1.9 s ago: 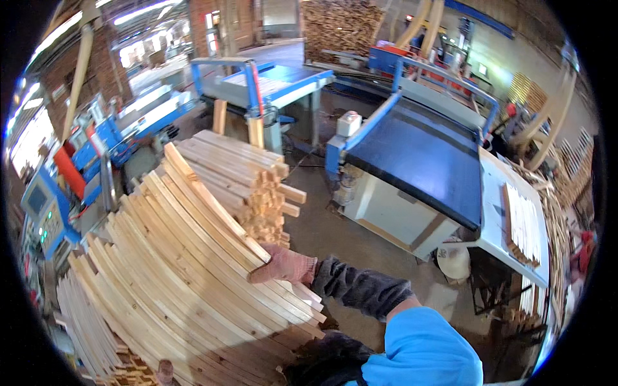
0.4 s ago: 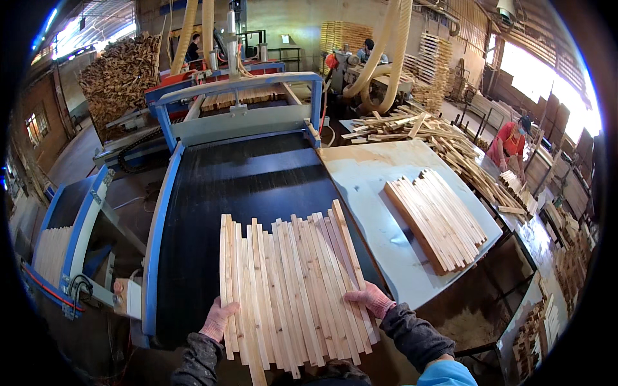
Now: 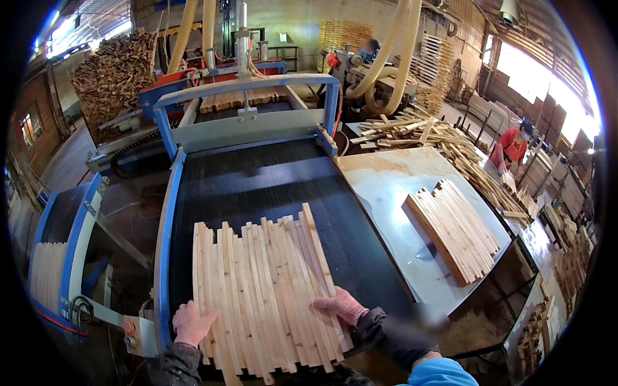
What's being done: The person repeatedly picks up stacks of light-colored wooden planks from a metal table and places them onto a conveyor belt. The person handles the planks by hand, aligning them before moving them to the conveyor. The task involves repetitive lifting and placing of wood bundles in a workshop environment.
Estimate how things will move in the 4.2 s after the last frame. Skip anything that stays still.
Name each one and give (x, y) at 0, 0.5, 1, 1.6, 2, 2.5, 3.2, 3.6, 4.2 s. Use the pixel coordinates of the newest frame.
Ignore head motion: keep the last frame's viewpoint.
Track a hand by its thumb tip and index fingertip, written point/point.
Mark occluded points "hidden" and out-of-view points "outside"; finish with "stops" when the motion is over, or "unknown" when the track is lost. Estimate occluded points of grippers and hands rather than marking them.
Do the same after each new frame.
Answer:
bundle of light wooden slats: (263, 294) (232, 290) (229, 292) stops
left hand: (217, 316)/(194, 307) (208, 316)/(184, 298) (227, 384)/(215, 370) outside unknown
right hand: (315, 302)/(318, 296) (271, 294)/(284, 292) (278, 297)/(286, 278) outside outside unknown

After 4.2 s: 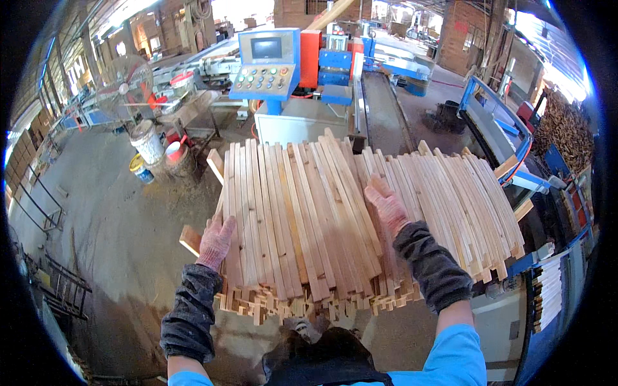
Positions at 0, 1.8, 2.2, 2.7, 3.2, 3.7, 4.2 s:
bundle of light wooden slats: (295, 214) (448, 252) (506, 320) (515, 375) (521, 373) (528, 349) (523, 345)
left hand: (234, 219)/(220, 211) (368, 247)/(372, 221) (495, 299)/(505, 277) (529, 348)/(535, 342) (534, 353)/(536, 347) (542, 335)/(546, 321) (536, 323)/(543, 312)
right hand: (367, 189)/(369, 177) (502, 330)/(519, 298) (519, 375)/(528, 364) unknown

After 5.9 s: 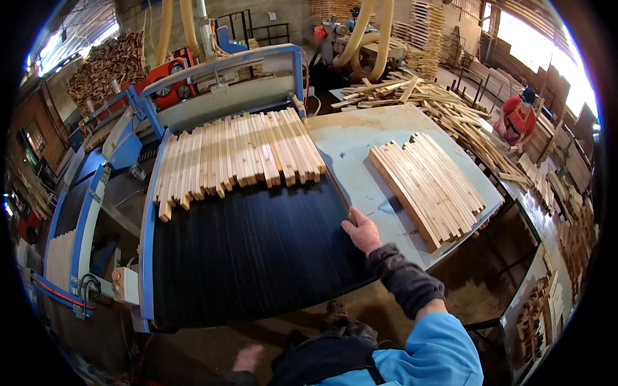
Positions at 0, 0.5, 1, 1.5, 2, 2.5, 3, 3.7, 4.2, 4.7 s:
left hand: (260, 343)/(263, 344) (266, 338)/(270, 341) (284, 323)/(292, 329) (298, 353)/(298, 352) (339, 352)/(332, 353) (330, 355)/(323, 356) (320, 340)/(315, 345) (318, 347)/(312, 351) (318, 348)/(314, 352) (331, 338)/(326, 341)
right hand: (345, 224)/(354, 208) (352, 327)/(354, 320) (384, 348)/(385, 348) (396, 355)/(396, 356) (420, 347)/(420, 349) (414, 335)/(412, 335) (406, 325)/(404, 322) (397, 319)/(395, 319) (393, 317)/(395, 319) (422, 341)/(421, 336)

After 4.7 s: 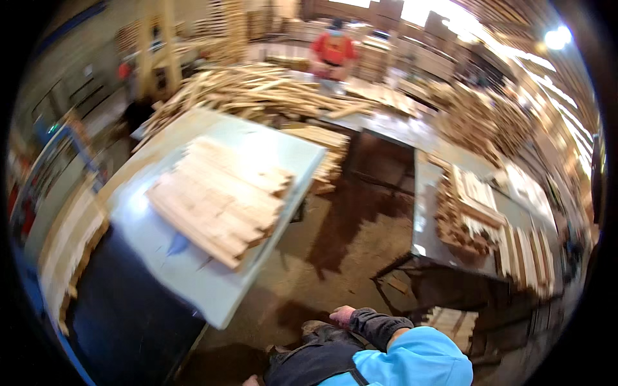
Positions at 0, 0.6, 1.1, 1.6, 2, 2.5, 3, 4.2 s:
left hand: (257, 365)/(259, 367) (291, 292)/(285, 300) (312, 238)/(308, 243) (335, 200)/(330, 204) (344, 178)/(341, 184) (362, 142)/(361, 145) (375, 136)/(373, 140) (385, 131)/(383, 135)
right hand: (340, 322)/(336, 318) (373, 295)/(372, 296) (385, 249)/(384, 252) (396, 206)/(392, 211) (395, 177)/(392, 183) (397, 155)/(396, 161) (397, 146)/(395, 149) (413, 137)/(411, 143)

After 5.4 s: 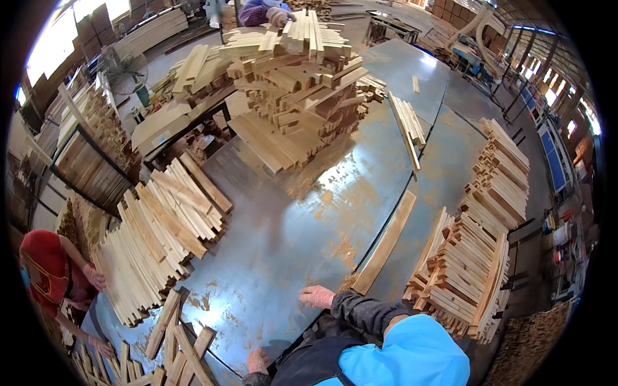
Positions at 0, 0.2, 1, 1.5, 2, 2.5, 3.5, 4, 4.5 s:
tall crisscrossed stack of wooden planks: (295, 96) (295, 96) (295, 96) (295, 96) (295, 96) (295, 96) (307, 100) (297, 109) (292, 121)
left hand: (260, 348)/(260, 351) (256, 343)/(257, 346) (265, 338)/(263, 342) (265, 333)/(265, 337) (269, 307)/(272, 311) (267, 299)/(268, 303) (268, 101)/(259, 101) (270, 108)/(260, 107) (269, 125)/(256, 121)
right hand: (300, 298)/(298, 296) (305, 283)/(304, 280) (308, 278)/(306, 276) (317, 269)/(315, 267) (336, 247)/(335, 247) (339, 242)/(339, 241) (350, 130)/(339, 129) (333, 141)/(336, 143) (347, 151)/(347, 152)

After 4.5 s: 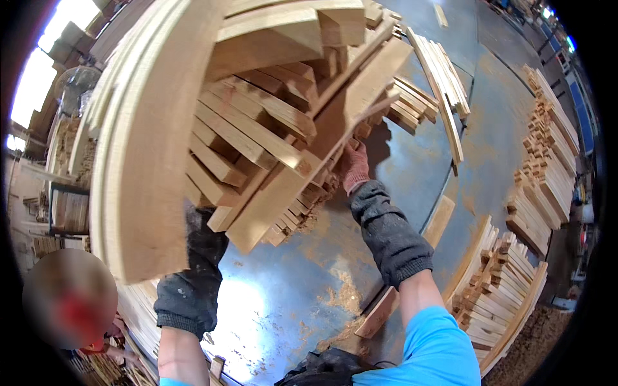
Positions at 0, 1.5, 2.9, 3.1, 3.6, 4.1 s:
tall crisscrossed stack of wooden planks: (251, 125) (270, 109) (305, 217) (291, 212) (335, 189) (348, 203)
small bunch of thin wooden slats: hidden hidden hidden hidden (243, 279) (217, 255)
left hand: (211, 150)/(198, 142) (210, 216)/(200, 202) (240, 339)/(231, 323) (260, 306)/(254, 288) (298, 271)/(290, 255) (260, 290)/(261, 276)
right hand: (361, 139)/(361, 135) (351, 132)/(350, 131) (383, 243)/(382, 231) (389, 257)/(385, 246) (400, 267)/(394, 261) (402, 297)/(394, 294)

